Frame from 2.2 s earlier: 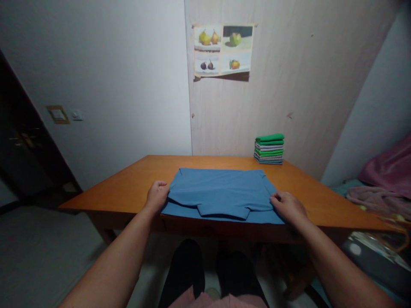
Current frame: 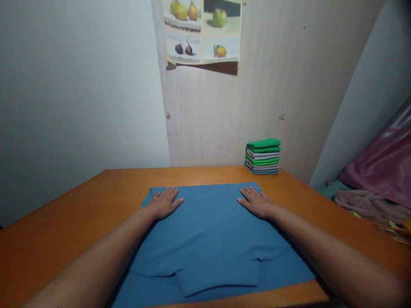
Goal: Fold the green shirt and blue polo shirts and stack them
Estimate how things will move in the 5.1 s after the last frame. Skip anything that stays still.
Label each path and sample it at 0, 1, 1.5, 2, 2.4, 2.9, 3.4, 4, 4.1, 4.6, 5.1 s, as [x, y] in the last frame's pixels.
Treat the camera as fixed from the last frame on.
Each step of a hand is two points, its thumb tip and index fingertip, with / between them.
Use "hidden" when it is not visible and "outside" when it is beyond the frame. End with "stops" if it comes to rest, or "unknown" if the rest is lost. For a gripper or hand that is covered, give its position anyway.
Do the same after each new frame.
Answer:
blue polo shirt: [211, 233] [206, 222] [208, 216] [207, 215] [207, 219] [204, 221] [208, 222] [214, 222] stops
left hand: [182, 200]/[179, 191] [214, 220]/[220, 221] [225, 260]/[221, 243] [223, 230]/[217, 239] [222, 217]/[224, 219] [223, 238]/[223, 213] [203, 213]/[193, 199] [201, 208]/[188, 197] [200, 207]/[187, 196] [182, 193]/[169, 190] [185, 190]/[176, 186]

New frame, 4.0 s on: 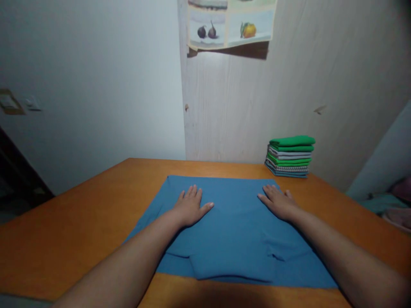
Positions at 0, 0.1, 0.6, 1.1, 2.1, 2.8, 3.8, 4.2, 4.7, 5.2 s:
blue polo shirt: [226, 221] [227, 222] [225, 221] [223, 220] [217, 223] [219, 223] [219, 227] [217, 228] [224, 231] [225, 233]
left hand: [214, 205]/[201, 191] [213, 203]/[200, 190] [195, 187]/[183, 183] [198, 184]/[190, 179] [174, 181]/[178, 175] [174, 178]/[175, 178] [167, 196]/[170, 190] [162, 196]/[166, 191] [157, 193]/[162, 191] [160, 188]/[159, 195]
right hand: [260, 195]/[263, 187] [259, 196]/[262, 188] [258, 195]/[261, 188] [256, 193]/[260, 186] [265, 187]/[256, 178] [269, 184]/[267, 182] [291, 199]/[284, 191] [290, 199]/[282, 192] [284, 201]/[278, 197] [283, 198]/[280, 198]

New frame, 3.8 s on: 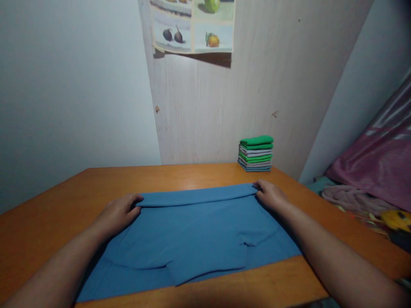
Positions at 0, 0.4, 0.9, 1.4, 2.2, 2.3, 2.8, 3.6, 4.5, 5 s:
left hand: [140, 207]/[144, 199] [134, 208]/[139, 202] [128, 206]/[134, 202] [131, 199]/[131, 207] [152, 208]/[153, 195] [152, 207]/[153, 194] [152, 207]/[152, 194] [153, 207]/[153, 195] [163, 214]/[165, 200] [199, 204]/[198, 193]
right hand: [260, 192]/[254, 186] [259, 192]/[253, 186] [254, 194]/[250, 191] [254, 192]/[252, 192] [241, 197]/[242, 187] [241, 197]/[242, 187] [241, 197]/[243, 186] [242, 197]/[244, 186] [236, 205]/[235, 190] [208, 201]/[210, 190]

